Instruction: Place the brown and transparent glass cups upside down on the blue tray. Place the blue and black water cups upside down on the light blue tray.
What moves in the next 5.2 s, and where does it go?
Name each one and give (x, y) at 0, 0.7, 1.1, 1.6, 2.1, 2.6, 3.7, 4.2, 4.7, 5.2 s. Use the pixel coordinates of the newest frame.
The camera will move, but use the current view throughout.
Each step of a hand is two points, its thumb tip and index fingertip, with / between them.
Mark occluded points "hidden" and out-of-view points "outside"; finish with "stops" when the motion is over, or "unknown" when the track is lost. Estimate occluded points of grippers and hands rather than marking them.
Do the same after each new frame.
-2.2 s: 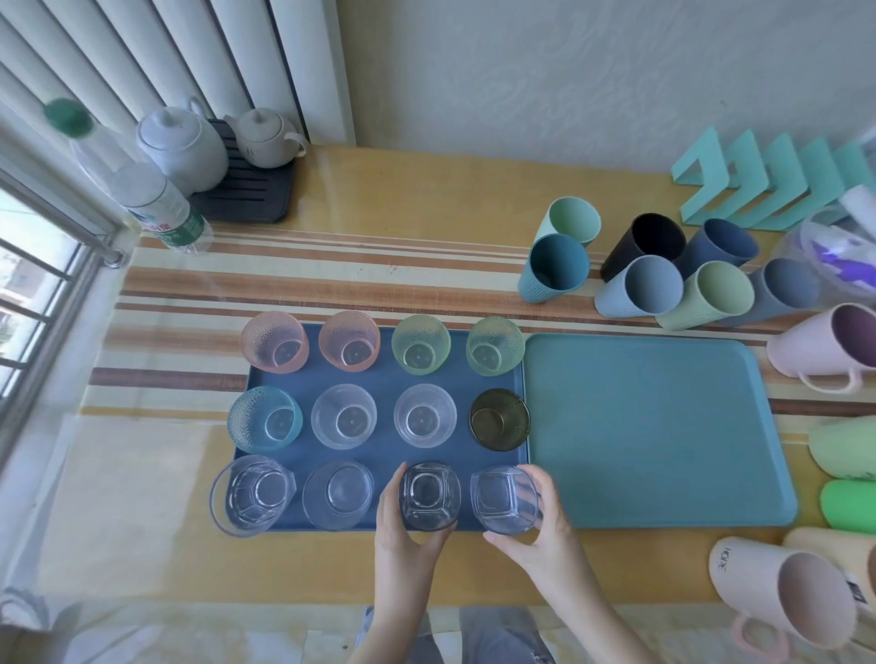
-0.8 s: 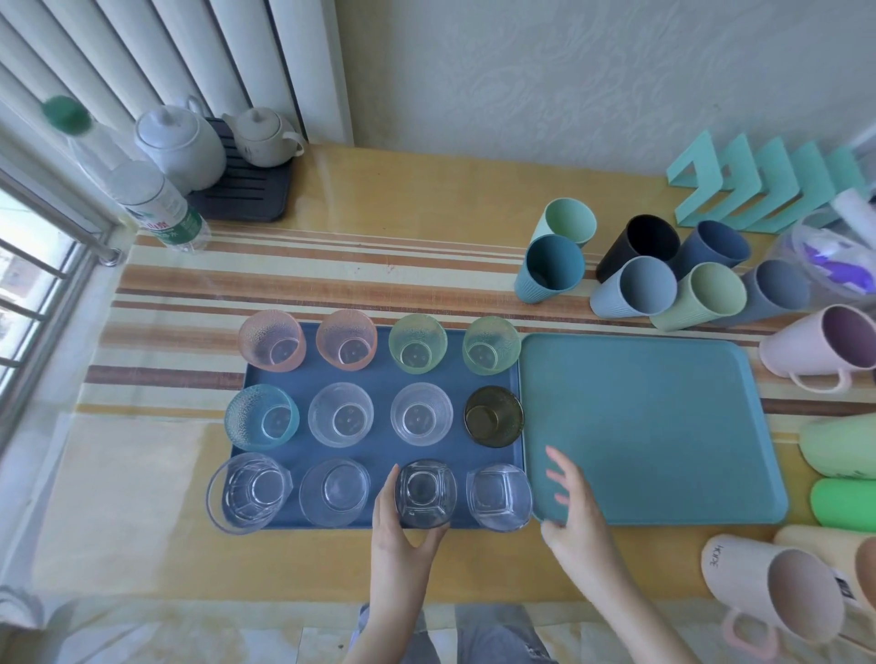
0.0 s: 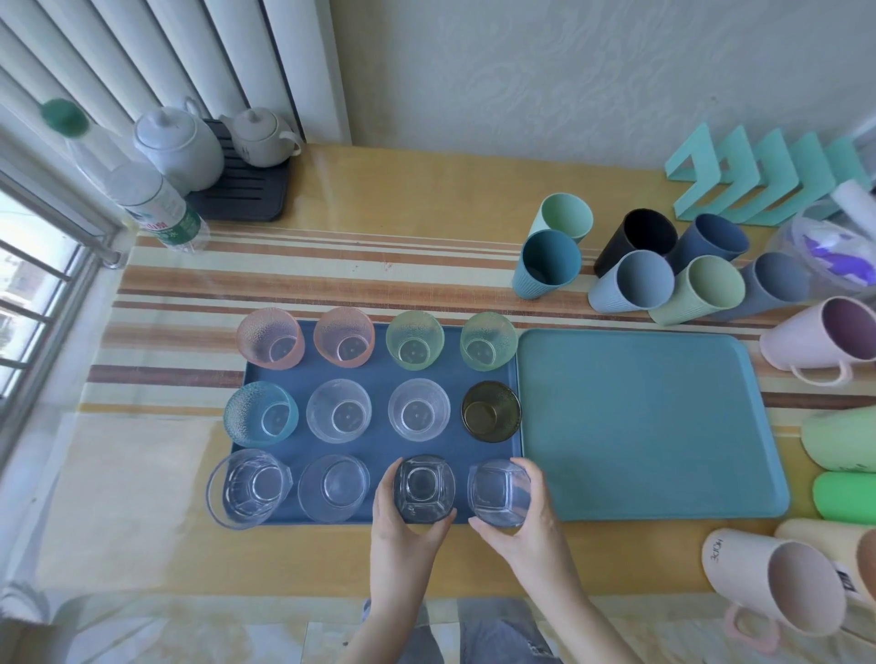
brown glass cup: (490, 411) (490, 411) (490, 411) (490, 411) (490, 411) (490, 411) (490, 411) (499, 411) (501, 408) (515, 395)
left hand: (454, 513)/(408, 461) (455, 533)/(404, 477) (369, 539)/(313, 505) (371, 498)/(315, 474) (375, 553)/(322, 508) (342, 583)/(317, 551) (427, 451)/(421, 411) (432, 444)/(411, 381) (443, 440)/(414, 379) (478, 379)/(444, 322)
right hand: (467, 523)/(506, 462) (466, 532)/(520, 449) (403, 543)/(443, 461) (404, 531)/(436, 461) (453, 525)/(489, 449) (468, 542)/(512, 458) (487, 470)/(534, 403) (480, 435)/(507, 377) (475, 436)/(505, 376) (572, 388)/(618, 346)

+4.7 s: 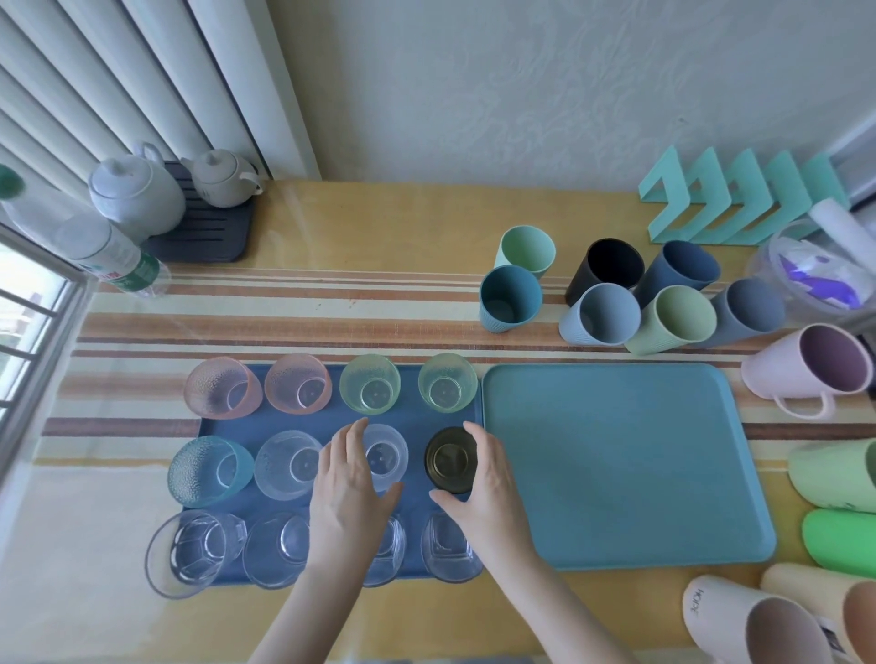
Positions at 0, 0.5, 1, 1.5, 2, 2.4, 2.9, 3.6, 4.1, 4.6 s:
dark teal cup: (509, 298) (509, 298) (511, 296) (511, 306) (531, 380) stops
light blue cup: (604, 316) (604, 316) (604, 315) (623, 343) (611, 387) (611, 387) (608, 381) stops
left hand: (400, 490)/(368, 427) (425, 432)/(387, 374) (534, 320)/(480, 262) (533, 331)/(495, 271) (549, 408)/(525, 340) (540, 415)/(521, 340) (540, 412)/(521, 342) (538, 409)/(519, 341) (533, 409)/(515, 341) (558, 349)/(525, 294)
right hand: (432, 486)/(463, 421) (529, 435)/(578, 388) (565, 326)/(626, 313) (594, 362)/(642, 341) (585, 416)/(624, 379) (585, 418)/(627, 363) (584, 410)/(619, 359) (585, 406)/(616, 354) (583, 406)/(617, 353) (638, 398)/(675, 335)

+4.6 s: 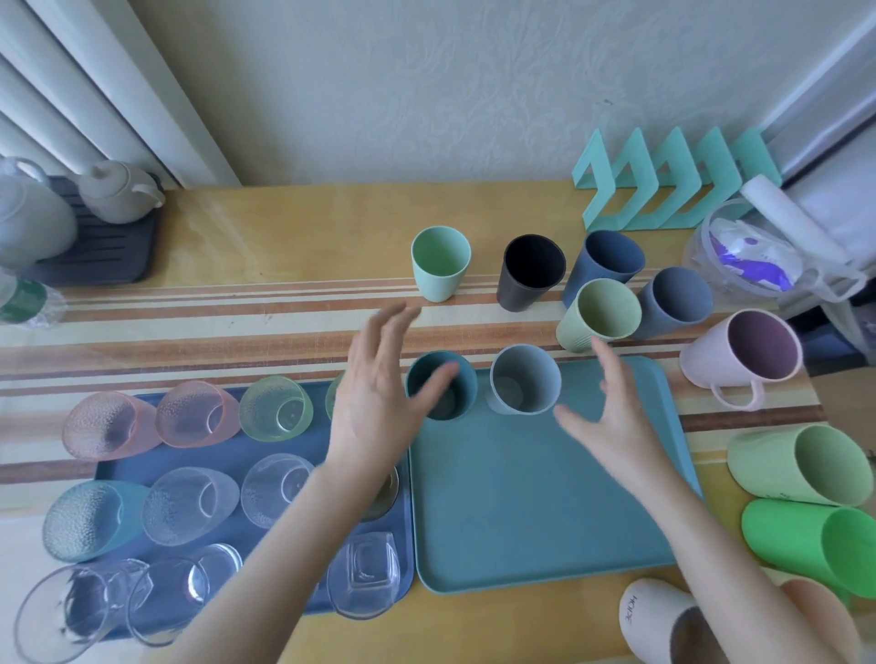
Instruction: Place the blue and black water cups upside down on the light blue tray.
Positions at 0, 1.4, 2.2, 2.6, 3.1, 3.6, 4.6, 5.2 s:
mint green cup: (439, 260) (429, 504) (457, 477) (456, 478) (455, 476) (452, 475) (459, 464) (459, 464)
black cup: (531, 270) (636, 473) (540, 471) stops
left hand: (451, 364)/(415, 305) (460, 558)/(412, 448) (471, 515)/(433, 439) (484, 515)/(431, 441) (479, 510)/(430, 439) (474, 509)/(429, 434) (493, 536)/(443, 432) (622, 343)/(580, 266)
right hand: (552, 405)/(588, 335) (594, 510)/(655, 424) (512, 503)/(560, 432) (512, 505)/(561, 436) (507, 505)/(559, 438) (503, 503)/(558, 440) (540, 516)/(597, 435) (643, 318)/(708, 256)

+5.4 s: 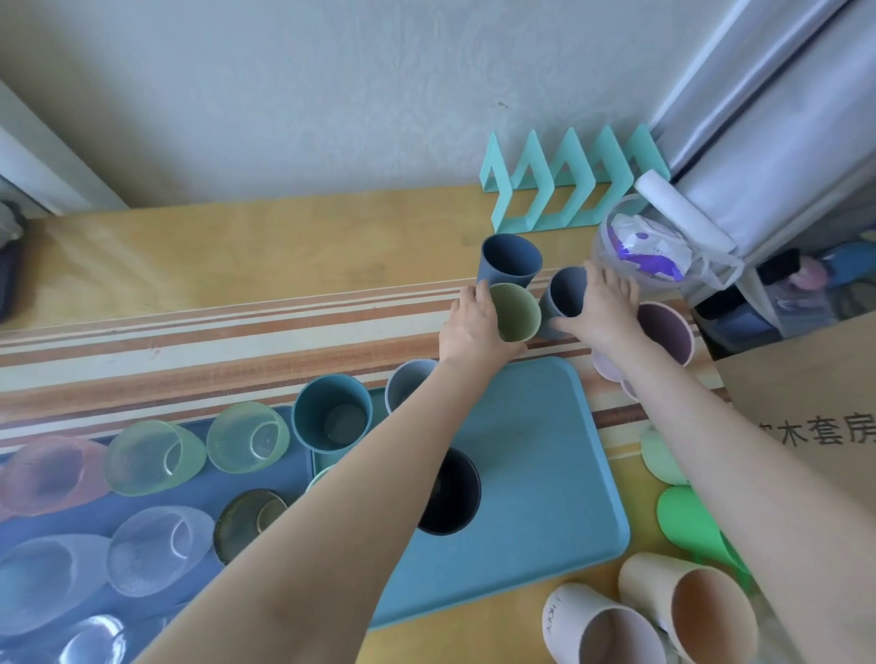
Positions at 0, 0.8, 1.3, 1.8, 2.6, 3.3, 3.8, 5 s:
light blue cup: (412, 385) (412, 385) (412, 385) (412, 385) (412, 385) (427, 395) stops
pale sage green cup: (511, 314) (496, 379) (494, 378) (503, 379) stops
grey-blue cup: (568, 297) (580, 375) (573, 376) (576, 372) (584, 368) (584, 368) (584, 368) (575, 367)
left hand: (524, 343)/(486, 282) (505, 405)/(472, 340) (507, 417)/(480, 326) (507, 409)/(486, 348) (438, 393)/(413, 322) (450, 428)/(443, 347) (450, 426)/(437, 341) (396, 358)/(396, 309)
right hand: (550, 317)/(589, 258) (558, 404)/(593, 335) (547, 408)/(593, 333) (552, 397)/(588, 334) (489, 431)/(517, 328) (494, 414)/(489, 339) (494, 427)/(497, 332) (571, 405)/(566, 327)

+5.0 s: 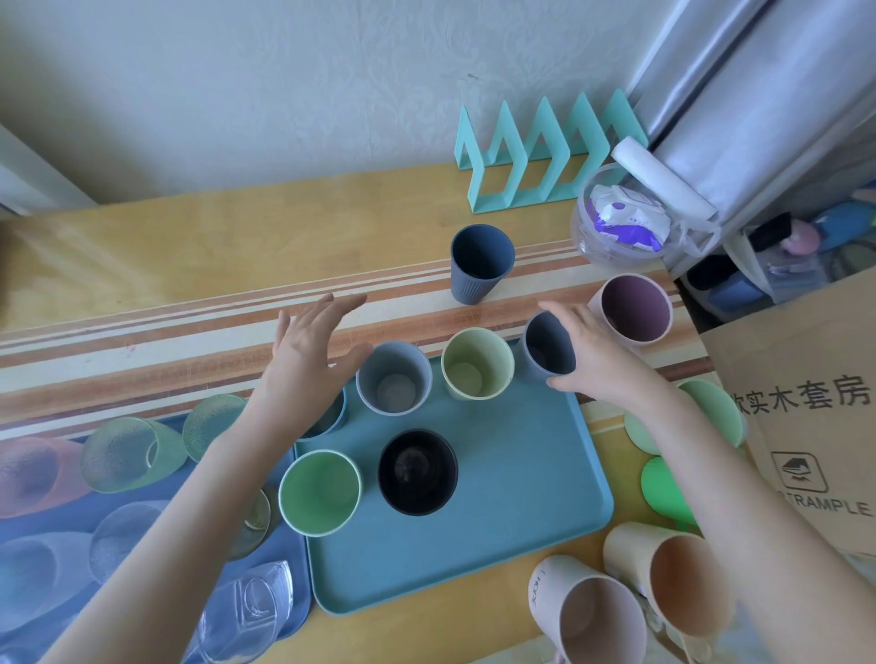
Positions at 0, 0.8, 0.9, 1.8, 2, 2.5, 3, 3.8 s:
navy ribbed cup: (480, 261) (483, 257) (484, 257) (539, 421) (535, 483) (513, 462) (509, 457) (505, 450)
lilac pink mug: (631, 311) (631, 311) (631, 311) (681, 363) (644, 414) (584, 431) (584, 429) (585, 423)
left hand: (365, 343)/(363, 294) (480, 297)/(463, 222) (486, 299)/(464, 220) (551, 471)/(538, 358) (552, 534)/(533, 428) (518, 535)/(500, 442) (529, 547)/(484, 433) (441, 551)/(415, 453)
right hand: (549, 381)/(541, 303) (641, 341)/(677, 261) (637, 337)/(690, 276) (672, 423)/(695, 310) (643, 471)/(650, 362) (584, 478)/(596, 385) (562, 492)/(617, 387) (488, 507)/(533, 406)

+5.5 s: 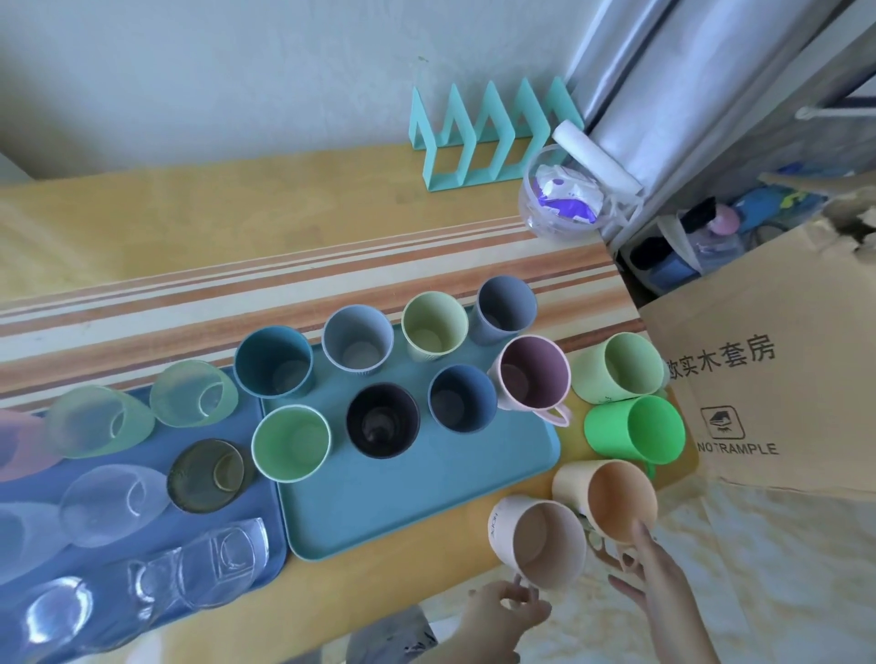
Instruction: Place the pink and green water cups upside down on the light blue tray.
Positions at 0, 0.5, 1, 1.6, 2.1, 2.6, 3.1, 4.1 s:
black cup: (382, 420) (382, 420) (382, 420) (382, 420) (382, 420) (382, 420) (374, 419) (363, 414)
pale pink mug with lettering: (541, 541) (535, 547) (342, 573) (320, 530) (327, 520) (327, 521) (309, 530) (309, 530)
peach mug: (609, 498) (607, 504) (470, 529) (420, 494) (415, 493) (408, 496) stops
left hand: (549, 596)/(541, 604) (541, 601)/(536, 621) (352, 647)/(352, 657) (313, 591)/(331, 603) (315, 548)/(326, 584) (312, 565)/(313, 580) (332, 452)/(250, 393) (292, 525)/(294, 476)
right hand: (633, 522)/(618, 533) (612, 531)/(606, 555) (479, 573)/(484, 579) (428, 521)/(413, 547) (415, 520)/(403, 550) (408, 539)/(419, 551) (349, 452)/(397, 367) (394, 558)/(469, 471)

